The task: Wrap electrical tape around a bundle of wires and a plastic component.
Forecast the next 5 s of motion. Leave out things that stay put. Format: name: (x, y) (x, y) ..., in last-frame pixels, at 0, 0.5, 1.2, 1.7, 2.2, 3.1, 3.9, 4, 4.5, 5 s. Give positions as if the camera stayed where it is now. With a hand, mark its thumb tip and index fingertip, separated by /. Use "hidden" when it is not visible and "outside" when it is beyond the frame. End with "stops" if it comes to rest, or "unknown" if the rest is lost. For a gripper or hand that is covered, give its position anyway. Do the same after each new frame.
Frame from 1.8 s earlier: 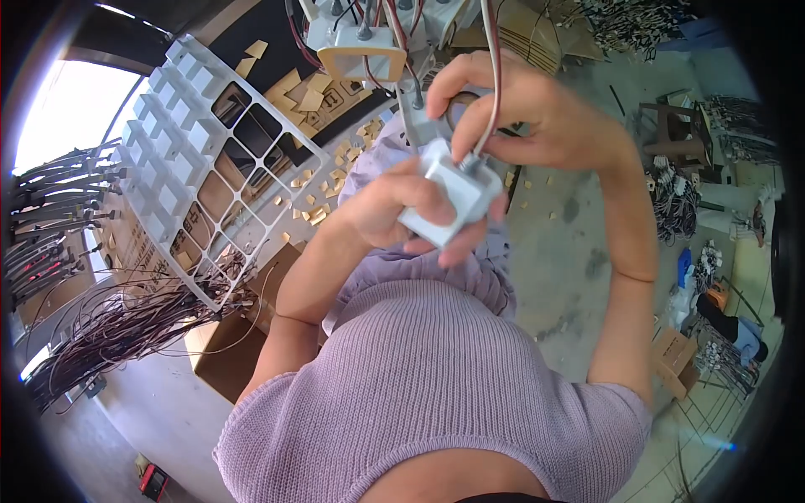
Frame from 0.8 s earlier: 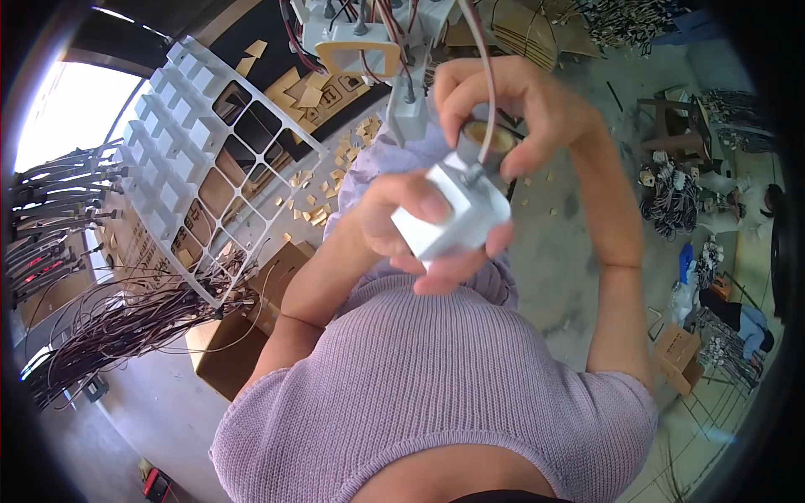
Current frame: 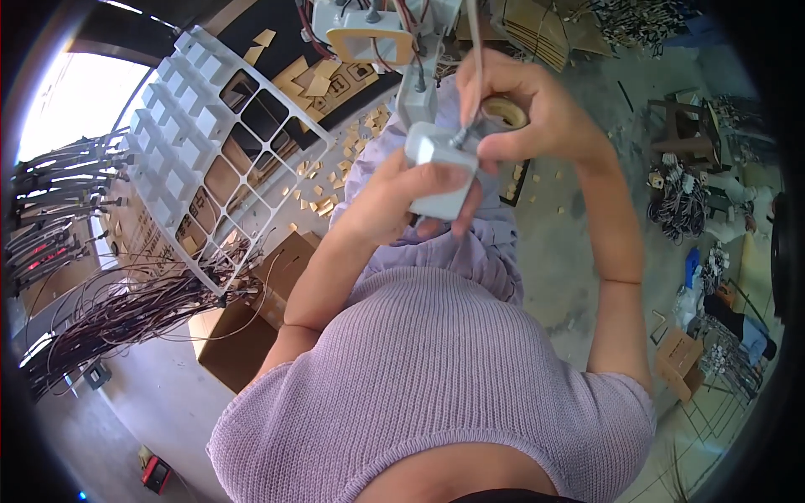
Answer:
gray electrical tape roll: (502, 117) (442, 122) (423, 116) (428, 153) (432, 191) hidden (542, 12) (545, 48) (525, 109) (503, 117)
white plastic housing with wires: (440, 170) (437, 214) (376, 183) hidden hidden (557, 53) hidden hidden hidden hidden
white plastic housing with wires: hidden hidden hidden hidden hidden hidden (418, 112) (425, 95) (433, 103) (437, 83)
left hand: (461, 170)/(483, 165) (453, 182)/(471, 167) (391, 145)/(409, 153) (426, 161)/(428, 156) (438, 191)/(445, 196) (272, 28)/(266, 19) (451, 167)/(460, 60) (471, 150)/(446, 36) (460, 150)/(448, 45) (458, 101)/(428, 25)
right hand: (484, 162)/(464, 120) (420, 165)/(411, 57) (428, 140)/(432, 114) (412, 149)/(423, 128) (497, 197)/(500, 228) (204, 45)/(213, 1) outside (562, 53)/(506, 12) (517, 179)/(503, 68) (517, 166)/(468, 33)

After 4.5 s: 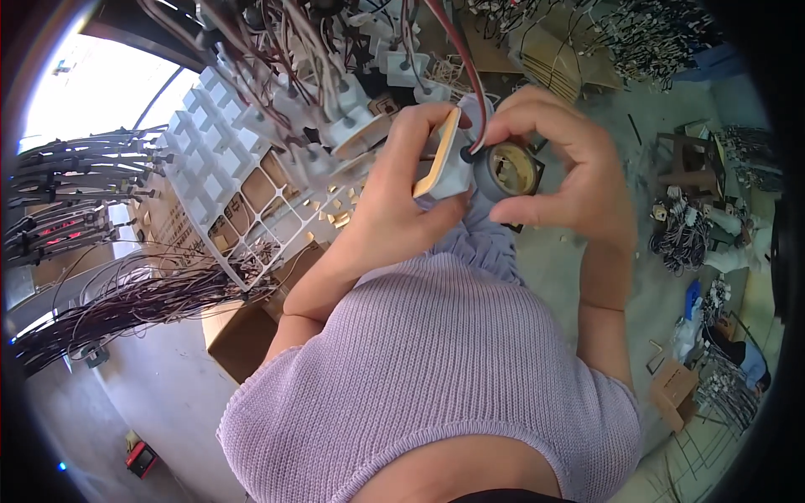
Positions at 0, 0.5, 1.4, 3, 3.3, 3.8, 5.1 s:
gray electrical tape roll: (507, 172) (487, 182) (466, 122) (489, 146) (430, 113) (489, 146) (405, 152)
white plastic housing with wires: (444, 160) (449, 141) (469, 206) (438, 202) (440, 160) (436, 154) (421, 214)
left hand: (461, 195)/(459, 116) (464, 154)/(446, 96) (440, 224)/(506, 238) (398, 209)/(489, 211) (461, 180)/(462, 164) (450, 171)/(431, 118) (422, 172)/(436, 177)
right hand: (497, 221)/(495, 141) (492, 215)/(471, 117) (485, 163)/(479, 164) (502, 184)/(463, 143) (485, 158)/(462, 118) (476, 175)/(461, 133) (431, 170)/(434, 158)

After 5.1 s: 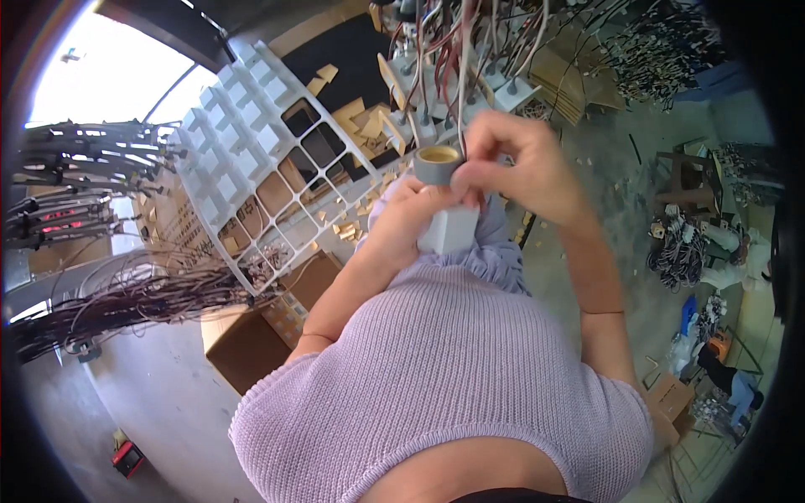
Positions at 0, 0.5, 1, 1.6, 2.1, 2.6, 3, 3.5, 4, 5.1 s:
gray electrical tape roll: (436, 163) hidden hidden hidden hidden (496, 52) (536, 88) (588, 148) (561, 142) (502, 111)
white plastic housing with wires: hidden hidden hidden hidden hidden hidden (539, 250) (497, 186) (487, 158) (517, 180)
bunch of wire harnesses with white housings: (453, 63) (453, 63) (453, 63) (393, 14) outside (434, 51) stops
left hand: (453, 183)/(464, 190) (442, 235)/(442, 230) (232, 107)/(172, 109) (307, 20)/(328, 5) (423, 59)/(397, 23) (482, 64)/(469, 36) (465, 188)/(605, 188) (468, 112)/(533, 130) (517, 192)/(504, 99) (512, 201)/(558, 192)
right hand: (464, 182)/(465, 171) (458, 228)/(471, 215) (566, 44)/(558, 53) (543, 83)/(546, 59) (426, 117)/(415, 108) (514, 53)/(497, 42) (549, 60)/(543, 65) (577, 174)/(583, 113) (539, 175)/(555, 115) (533, 138)/(509, 66)

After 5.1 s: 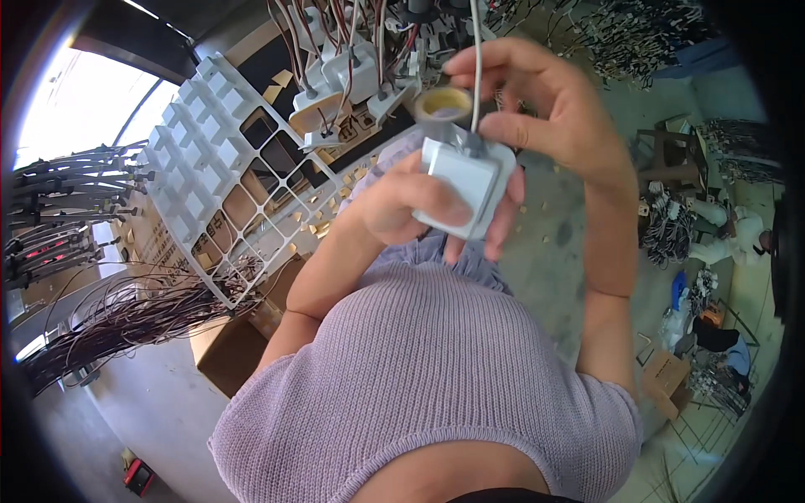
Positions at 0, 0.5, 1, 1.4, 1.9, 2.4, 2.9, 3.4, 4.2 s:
gray electrical tape roll: (443, 109) (502, 126) (504, 132) (429, 132) (496, 183) (469, 145) (500, 140) (481, 109) (503, 175)
white plastic housing with wires: (463, 185) (468, 229) (450, 185) (416, 129) (483, 264) (463, 174) (445, 221) (453, 178) (407, 190)
left hand: (455, 211)/(513, 192) (435, 246)/(508, 276) (454, 217)/(490, 195) (449, 155)/(441, 114) (424, 258)/(529, 261) (487, 173)/(483, 142) (428, 148)/(519, 224) (480, 187)/(481, 151) (448, 187)/(446, 171)
right hand: (478, 137)/(450, 58) (484, 179)/(471, 160) (507, 152)/(471, 144) (484, 200)/(459, 138) (539, 248)/(467, 191) (481, 137)/(483, 103) (485, 193)/(466, 146) (442, 137)/(444, 85) (460, 173)/(463, 156)

